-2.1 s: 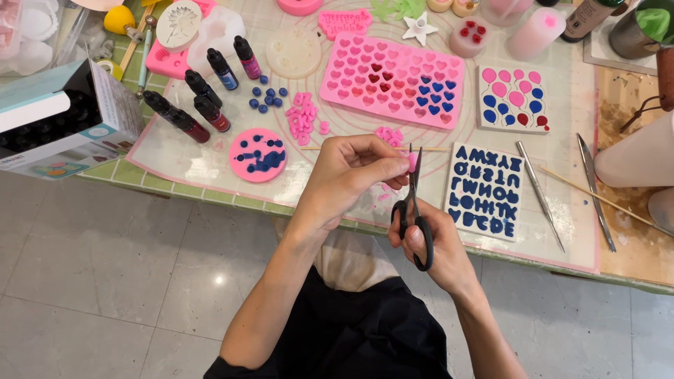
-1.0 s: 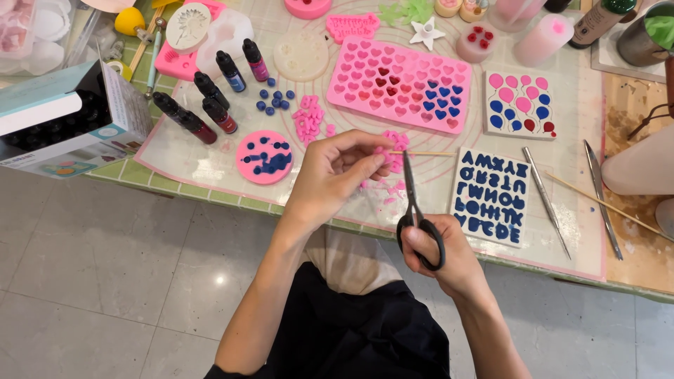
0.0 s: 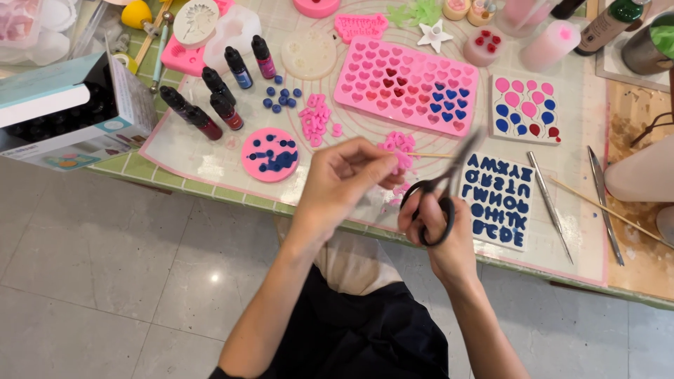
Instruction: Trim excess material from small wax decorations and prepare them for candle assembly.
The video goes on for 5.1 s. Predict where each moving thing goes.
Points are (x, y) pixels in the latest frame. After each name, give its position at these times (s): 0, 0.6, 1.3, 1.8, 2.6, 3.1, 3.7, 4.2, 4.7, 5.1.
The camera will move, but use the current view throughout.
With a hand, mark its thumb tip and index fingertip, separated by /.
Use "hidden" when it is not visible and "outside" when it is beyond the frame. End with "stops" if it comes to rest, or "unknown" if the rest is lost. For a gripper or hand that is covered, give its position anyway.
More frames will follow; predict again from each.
black-handled scissors: (442, 185) (410, 217) (423, 208) (407, 224) (409, 222) (414, 225) (416, 223) (418, 222) (418, 216) (417, 215)
left hand: (391, 165)/(398, 162) (391, 171)/(386, 176) (382, 164)/(385, 165) (381, 158)/(385, 157) (386, 161)/(388, 162) (387, 161)/(387, 165) (393, 163)/(389, 169) (386, 153)/(387, 157) (390, 158)/(395, 148) (395, 158)/(398, 149)
right hand: (425, 197)/(409, 211) (418, 245)/(408, 254) (406, 229)/(409, 251) (390, 246)/(404, 257) (389, 241)/(408, 257) (395, 248)/(421, 258) (396, 245)/(418, 255) (402, 244)/(426, 262) (403, 238)/(419, 256) (400, 234)/(415, 253)

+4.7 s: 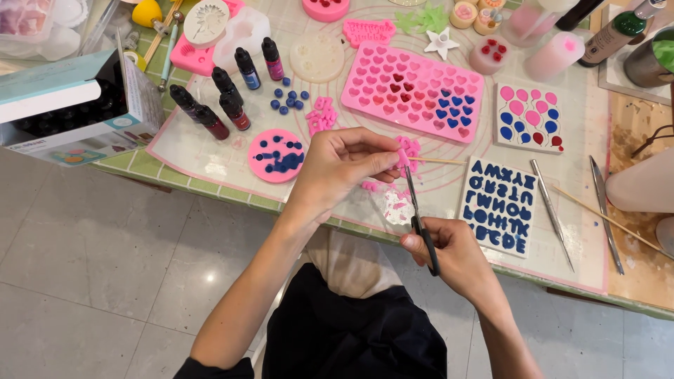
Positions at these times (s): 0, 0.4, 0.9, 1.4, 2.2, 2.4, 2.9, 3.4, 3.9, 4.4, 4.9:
black-handled scissors: (417, 217) (417, 215) (417, 218) (461, 178) (466, 162) (470, 164) (475, 166) (467, 165) (428, 219) (424, 211) (422, 209)
small pink wax decoration: (402, 158) (407, 159) (404, 160) (406, 165) (410, 167) (413, 166) (420, 171) (407, 186) (394, 149) (403, 156) (403, 156)
left hand: (392, 158)/(397, 148) (397, 158)/(400, 150) (395, 156)/(398, 150) (399, 164)/(398, 155) (403, 161)/(402, 152) (404, 168)/(402, 148) (407, 173)/(411, 157) (403, 179)/(404, 179) (387, 142)/(391, 147) (395, 150)/(395, 153) (397, 152)/(395, 154)
right hand: (402, 238)/(418, 256) (400, 234)/(413, 253) (397, 235)/(418, 257) (419, 196)/(420, 208) (421, 176)/(413, 183) (422, 175)/(415, 179) (439, 174)/(429, 180) (418, 180)/(414, 188) (416, 242)/(425, 246) (402, 235)/(437, 242) (400, 232)/(438, 241)

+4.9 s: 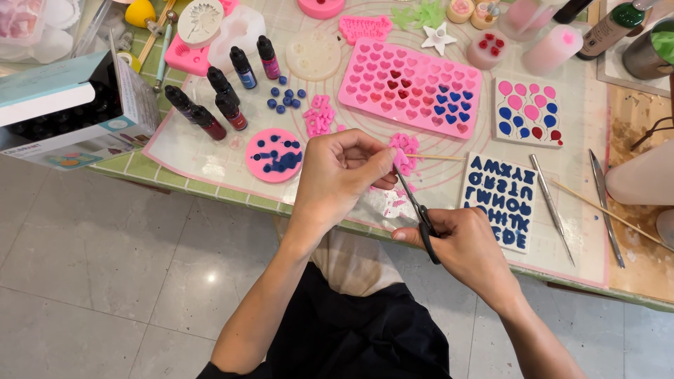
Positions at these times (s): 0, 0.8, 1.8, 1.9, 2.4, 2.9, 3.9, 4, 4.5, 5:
black-handled scissors: (419, 211) (420, 210) (426, 212) (428, 214) (463, 172) (464, 176) (431, 195) (429, 196) (423, 183) (437, 184)
small pink wax decoration: (398, 158) (399, 158) (391, 148) (385, 143) (409, 180) (410, 181) (316, 102) (318, 105) hidden hidden
left hand: (392, 154)/(390, 156) (391, 154)/(390, 156) (379, 139)/(385, 143) (374, 137)/(380, 140) (401, 175)/(403, 169) (404, 178)/(404, 178) (306, 108)/(311, 92) (316, 107)/(313, 97) (405, 143)/(406, 155) (378, 130)/(368, 137)
right hand: (397, 234)/(436, 242) (396, 233)/(433, 243) (402, 233)/(445, 247) (405, 235)/(440, 245) (417, 189)/(411, 187) (418, 186)/(410, 191) (397, 209)/(396, 212) (396, 211)/(395, 211) (408, 203)/(435, 202) (423, 210)/(460, 191)

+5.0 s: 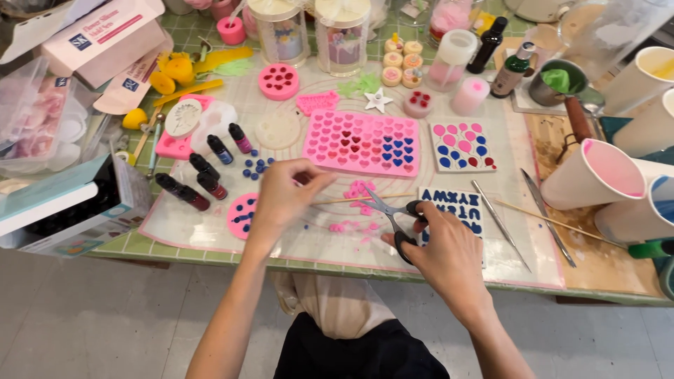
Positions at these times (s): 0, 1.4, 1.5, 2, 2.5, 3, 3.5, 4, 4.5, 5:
black-handled scissors: (394, 216) (427, 214) (427, 214) (413, 216) (377, 233) (377, 234) (375, 236) (372, 236) (370, 240) (369, 211)
small pink wax decoration: hidden hidden hidden (343, 187) (371, 199) (375, 205) (368, 205) (363, 201) (353, 204) (357, 221)
left hand: (336, 179)/(331, 186) (345, 194)/(349, 186) (341, 192)/(341, 185) (343, 191)/(340, 185) (363, 201)/(365, 189) (367, 206)/(369, 199) (361, 202)/(362, 196) (357, 200)/(358, 194) (347, 201)/(348, 194) (352, 220)/(346, 207)
right hand: (386, 240)/(415, 218) (420, 223)/(399, 234) (419, 223)/(399, 233) (403, 228)/(387, 236) (392, 262)/(354, 261) (383, 261)/(356, 259) (378, 260)/(370, 270) (369, 257)/(370, 274) (367, 255)/(372, 277) (370, 218)/(357, 241)

